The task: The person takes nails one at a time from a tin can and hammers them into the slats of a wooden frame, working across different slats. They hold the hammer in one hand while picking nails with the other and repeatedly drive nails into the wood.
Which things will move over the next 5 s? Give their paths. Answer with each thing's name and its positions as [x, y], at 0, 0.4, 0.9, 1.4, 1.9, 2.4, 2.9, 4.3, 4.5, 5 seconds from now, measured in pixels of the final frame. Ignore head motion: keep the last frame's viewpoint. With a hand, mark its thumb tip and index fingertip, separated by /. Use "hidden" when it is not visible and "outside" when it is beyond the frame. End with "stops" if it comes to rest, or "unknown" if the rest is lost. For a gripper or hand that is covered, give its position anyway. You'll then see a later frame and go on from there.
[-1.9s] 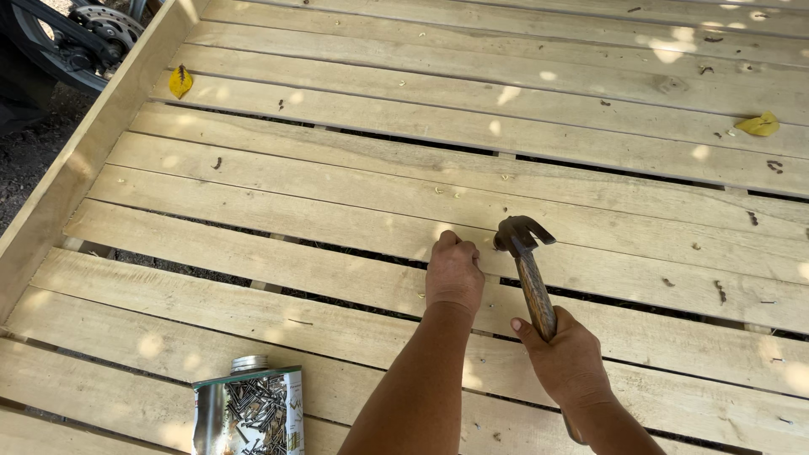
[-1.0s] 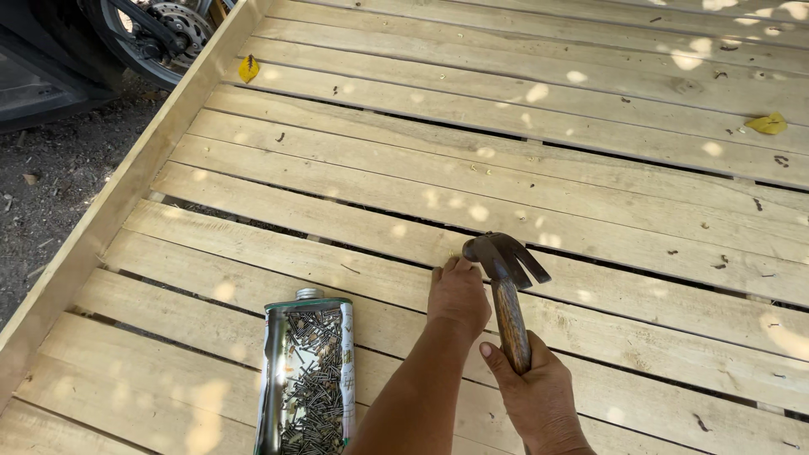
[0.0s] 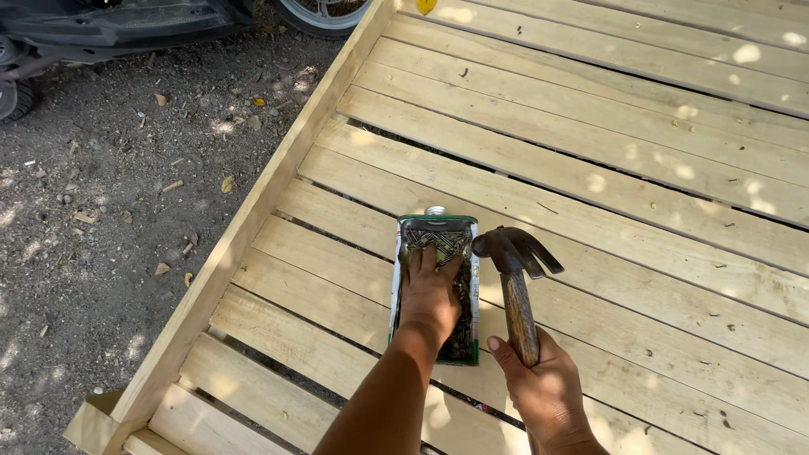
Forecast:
claw hammer with wooden handle: [516, 291] [494, 274] [488, 286] [486, 299] [473, 326] [484, 368] [489, 405] [477, 397] [465, 400] [468, 393]
cut-open tin can of nails: [435, 288] [324, 251] [312, 249] stops
small metal nail: hidden hidden hidden hidden hidden [365, 245] [442, 330] [444, 340] stops
left hand: [445, 292]/[459, 255] [353, 257]/[360, 226] [344, 258]/[345, 255] [335, 263]/[339, 243] [353, 259]/[361, 253] [361, 247]/[364, 243] [437, 333]/[440, 330] [444, 349]/[439, 348] [443, 347]/[437, 346] [431, 348]/[435, 339]
right hand: [490, 337]/[501, 352] [464, 317]/[475, 337] [458, 334]/[472, 355] [456, 348]/[472, 369] [435, 368]/[452, 401] [441, 409]/[449, 433] [448, 443]/outside [442, 441]/outside [433, 447]/outside [438, 439]/outside

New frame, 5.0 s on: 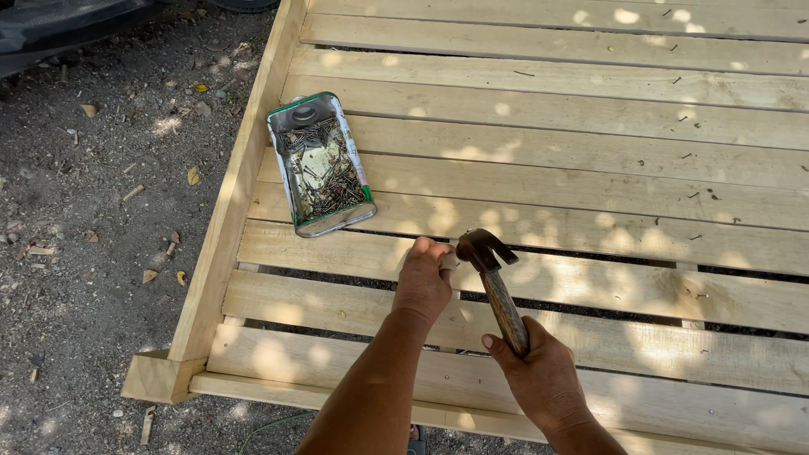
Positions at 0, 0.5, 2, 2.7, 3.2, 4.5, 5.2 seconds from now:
claw hammer with wooden handle: [496, 288] [494, 285] [482, 275] [476, 271] [501, 267] [521, 267] [512, 265]
small metal nail: hidden hidden hidden hidden hidden [435, 202] [446, 231]
left hand: [448, 267]/[449, 258] [432, 268]/[433, 270] [385, 218]/[390, 211] [372, 213]/[376, 202] [358, 193]/[359, 189] [436, 209]/[439, 199] [449, 232]/[450, 234]
right hand: [482, 334]/[505, 351] [488, 329]/[511, 341] [462, 327]/[482, 342] [455, 316]/[473, 334] [474, 311]/[489, 337] [493, 311]/[508, 337] [492, 312]/[511, 336]

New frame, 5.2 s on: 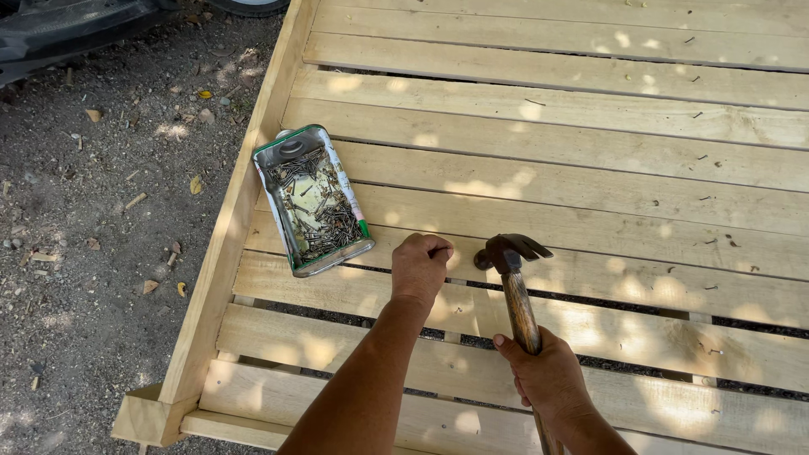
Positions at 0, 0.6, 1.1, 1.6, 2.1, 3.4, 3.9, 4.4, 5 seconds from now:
claw hammer with wooden handle: [516, 289] [513, 290] [510, 293] [504, 282] [506, 275] [512, 265] [514, 274] [504, 284] [508, 275]
small metal nail: [449, 250] [459, 252] [465, 254] [463, 254] [460, 262] hidden hidden hidden hidden
left hand: [453, 251]/[453, 253] [457, 248]/[461, 249] [461, 255]/[462, 258] [461, 259]/[463, 259] [445, 260]/[444, 260] [440, 259]/[438, 262] [437, 254]/[437, 259] [441, 255]/[440, 257] [443, 255]/[444, 256]
right hand: [494, 337]/[512, 362] [493, 337]/[507, 358] [493, 341]/[506, 355] [492, 333]/[514, 344] [491, 321]/[507, 336] [499, 317]/[522, 325] [493, 320]/[512, 319] [496, 336]/[516, 344] [486, 325]/[506, 347]

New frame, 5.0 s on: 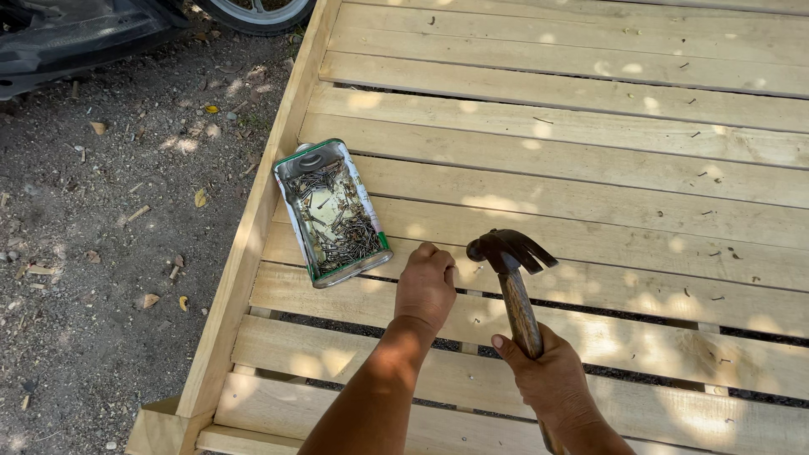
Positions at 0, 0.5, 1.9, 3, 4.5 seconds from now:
claw hammer with wooden handle: [513, 288] [502, 289] [504, 292] [539, 269] [529, 285]
left hand: [449, 269]/[449, 269] [374, 249]/[367, 227] [376, 239]/[375, 236] [352, 228]/[354, 223] [335, 238]/[337, 234]
right hand: [493, 338]/[513, 360] [479, 334]/[491, 355] [481, 331]/[496, 363] [513, 310]/[529, 342] [520, 330]/[530, 339]

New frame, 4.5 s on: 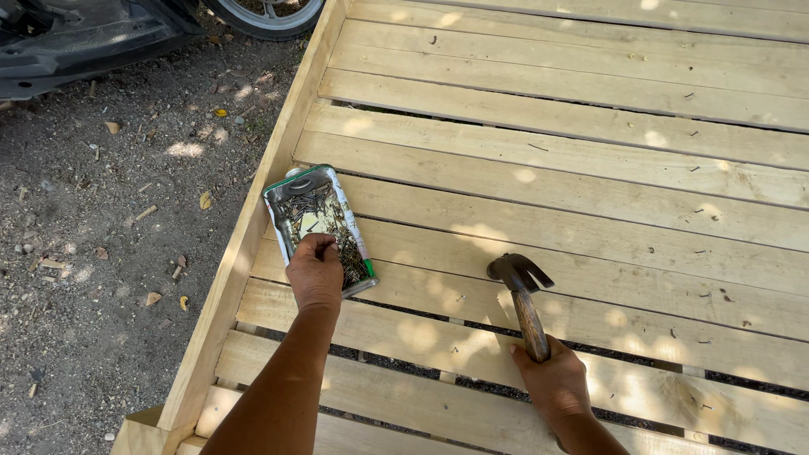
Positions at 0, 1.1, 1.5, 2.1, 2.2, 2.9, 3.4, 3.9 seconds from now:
claw hammer with wooden handle: [523, 303] [525, 302] [526, 304] [519, 316] stops
small metal nail: hidden [342, 236] [387, 224] [461, 256] [462, 255] [463, 255] [468, 264] [460, 252]
left hand: [333, 246]/[335, 242] [336, 246]/[342, 234] [382, 227]/[384, 220] [459, 254]/[458, 258] [461, 254]/[459, 257] [461, 254]/[461, 255] [468, 265]/[467, 265] [458, 253]/[460, 252]
right hand: [511, 348]/[522, 357] [514, 347]/[526, 354] [513, 349]/[525, 356] [508, 360]/[520, 364] [506, 359]/[522, 361] [506, 364]/[523, 364] [509, 362]/[525, 365] [513, 361]/[525, 368]

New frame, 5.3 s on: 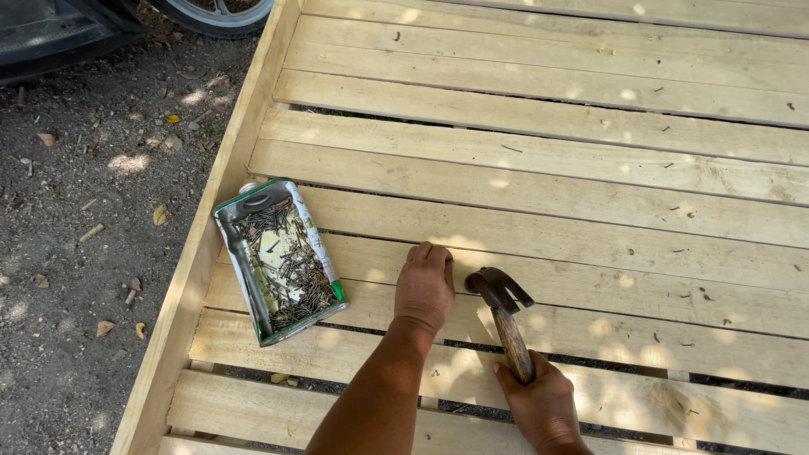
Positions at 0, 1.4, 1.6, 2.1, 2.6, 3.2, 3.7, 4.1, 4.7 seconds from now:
claw hammer with wooden handle: [504, 321] [490, 295] [502, 297] [509, 297] [499, 308] [502, 312] [503, 306] [501, 304] [496, 300]
left hand: [450, 260]/[446, 260] [452, 269]/[447, 271] [444, 265]/[448, 259] [444, 269]/[446, 270] [433, 281]/[440, 269] [440, 255]/[445, 253] [447, 263]/[450, 261] [447, 264]/[448, 267] [450, 272]/[449, 271]
right hand: [497, 367]/[512, 366] [479, 345]/[492, 351] [488, 344]/[500, 349] [490, 343]/[507, 357] [492, 353]/[505, 354] [497, 351]/[511, 359] [496, 347]/[511, 352] [495, 347]/[508, 353] [487, 347]/[503, 355]

